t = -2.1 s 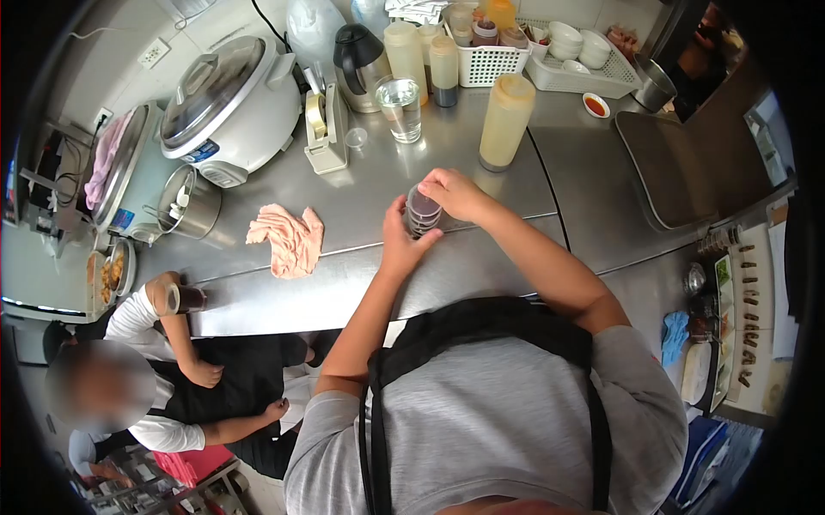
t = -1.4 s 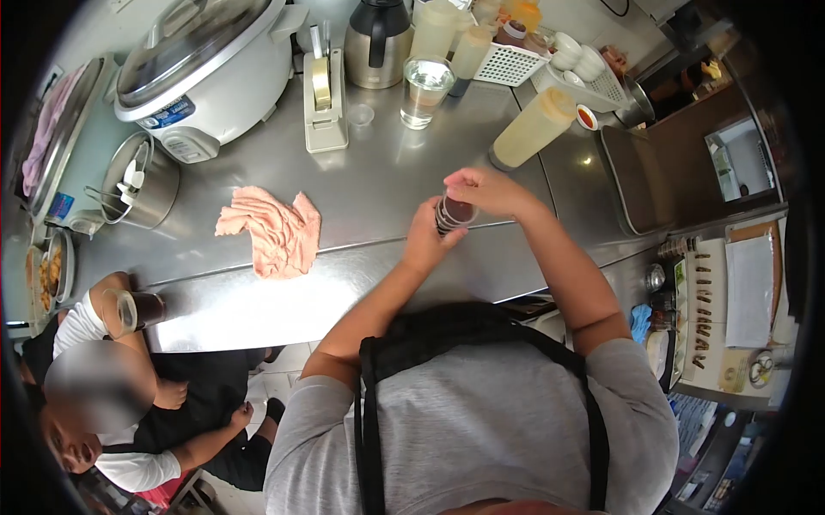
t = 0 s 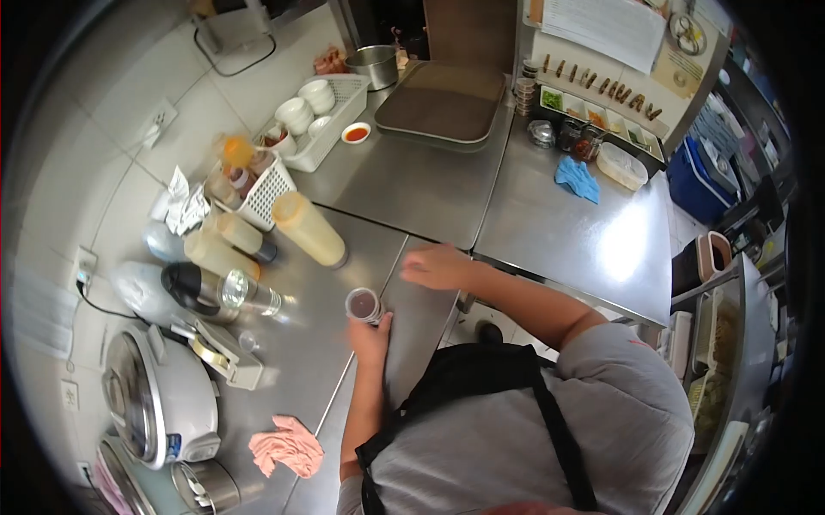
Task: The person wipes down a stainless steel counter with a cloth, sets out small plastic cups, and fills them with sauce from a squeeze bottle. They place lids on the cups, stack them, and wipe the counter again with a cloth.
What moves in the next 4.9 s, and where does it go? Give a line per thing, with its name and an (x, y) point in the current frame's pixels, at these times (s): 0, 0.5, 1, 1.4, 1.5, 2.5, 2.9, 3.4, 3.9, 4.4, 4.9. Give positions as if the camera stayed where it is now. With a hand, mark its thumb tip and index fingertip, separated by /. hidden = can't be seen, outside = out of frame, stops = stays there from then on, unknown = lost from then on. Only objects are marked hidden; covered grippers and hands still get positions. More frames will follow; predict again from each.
stack of small lidded sauce cups: (363, 306) (460, 200) (509, 116) (520, 107) stops
large yellowish squeeze bottle: (309, 229) (309, 229) (309, 229) (309, 229) (309, 229) (273, 198) (176, 136) (202, 174) stops
left hand: (390, 316)/(369, 304) (471, 222)/(454, 202) (518, 136)/(505, 122) (526, 125)/(514, 114) (527, 131)/(506, 114) (260, 181)/(240, 167) (165, 121)/(138, 119) (190, 149)/(164, 164) (217, 292)/(188, 303) (260, 284)/(223, 304) (263, 283)/(213, 292)
right hand: (405, 278)/(408, 271) (570, 224)/(572, 222) (572, 216)/(574, 216) (570, 215)/(574, 213) (571, 215)/(573, 214) (483, 220)/(484, 218) stops

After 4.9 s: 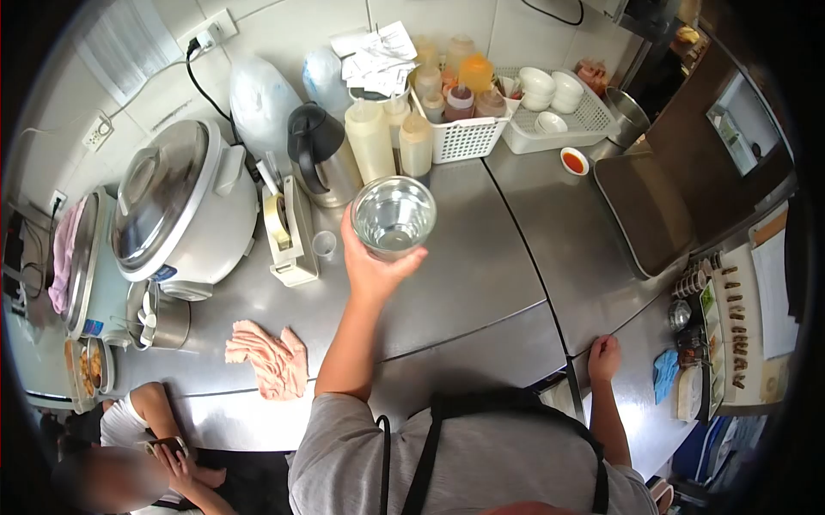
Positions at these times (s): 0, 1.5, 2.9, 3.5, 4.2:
clear glass of water: (392, 220) (520, 378) (394, 190) (394, 184) (397, 194)
left hand: (428, 250)/(358, 197) (527, 433)/(509, 283) (419, 204)/(372, 175) (425, 202)/(371, 171) (317, 303)/(279, 291)

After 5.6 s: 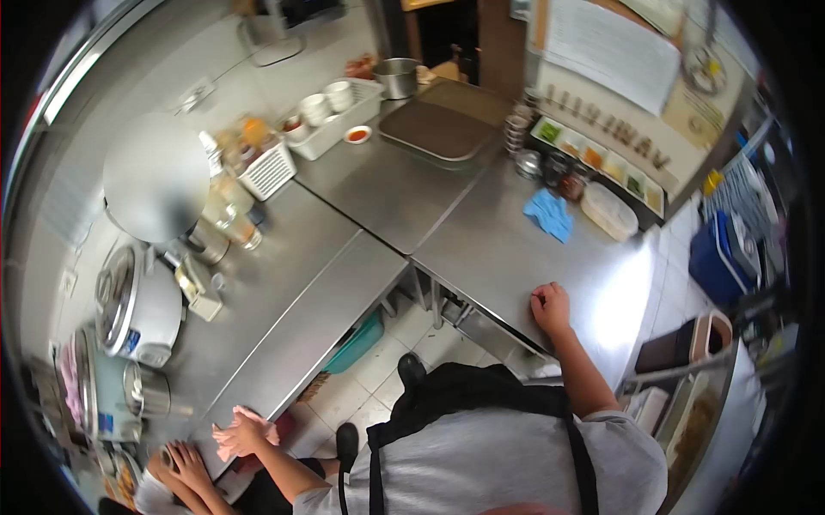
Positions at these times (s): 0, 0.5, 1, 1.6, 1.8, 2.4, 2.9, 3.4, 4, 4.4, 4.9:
peach-pink cloth: (245, 433) (302, 351) (314, 333) (316, 333) (315, 333) (315, 334) (312, 330) (247, 411) (246, 413) (243, 415) (249, 408)
left hand: (234, 413)/(216, 433) (309, 324)/(275, 327) (323, 307)/(291, 306) (327, 308)/(296, 305) (326, 308)/(294, 305) (327, 310)/(296, 305) (325, 311)/(292, 304) (244, 400)/(221, 405) (243, 399)/(221, 407) (244, 399)/(217, 403) (250, 392)/(229, 400)
right hand: (534, 299)/(537, 295) (615, 350)/(632, 342) (618, 347)/(633, 339) (618, 347)/(633, 340) (617, 347)/(633, 338) (617, 347)/(632, 340) (617, 342)/(631, 332) (619, 340)/(631, 332) (619, 341)/(631, 332) (619, 340)/(631, 332) (562, 303)/(572, 289)

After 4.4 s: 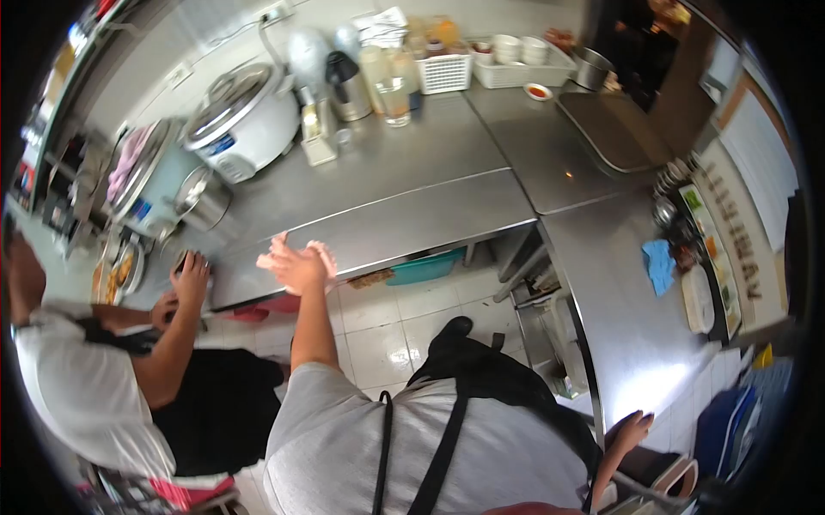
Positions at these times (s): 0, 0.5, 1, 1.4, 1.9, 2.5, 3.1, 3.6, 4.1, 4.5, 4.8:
right hand: (641, 412)/(651, 413) (627, 344)/(641, 339) (626, 341)/(639, 336) (626, 342)/(639, 337) (624, 345)/(639, 339) (625, 345)/(639, 338) (624, 346)/(638, 339) (624, 345)/(638, 338) (624, 342)/(638, 337) (624, 343)/(638, 337) (573, 357)/(578, 345)

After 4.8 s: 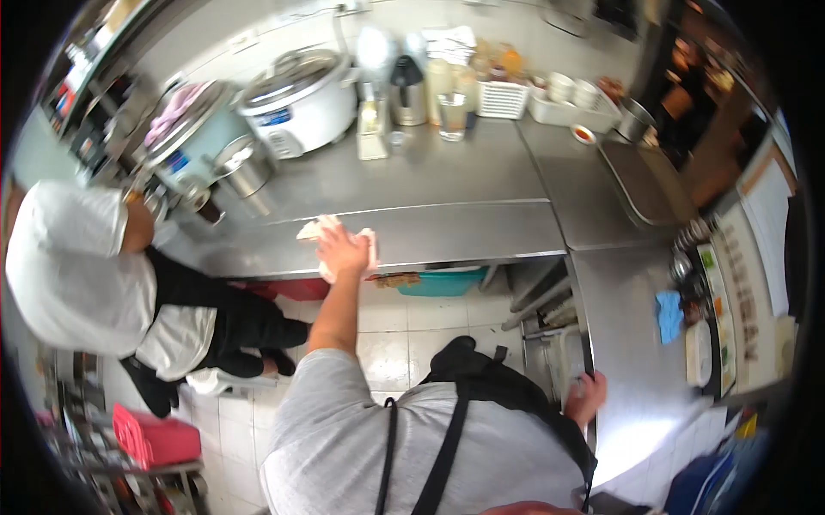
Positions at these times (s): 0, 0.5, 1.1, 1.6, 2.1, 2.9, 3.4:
right hand: (579, 387)/(586, 375) (526, 405)/(516, 386) (508, 420)/(493, 401) (476, 403)/(460, 379) (488, 404)/(474, 381) (521, 442)/(529, 407) (513, 414)/(511, 383)

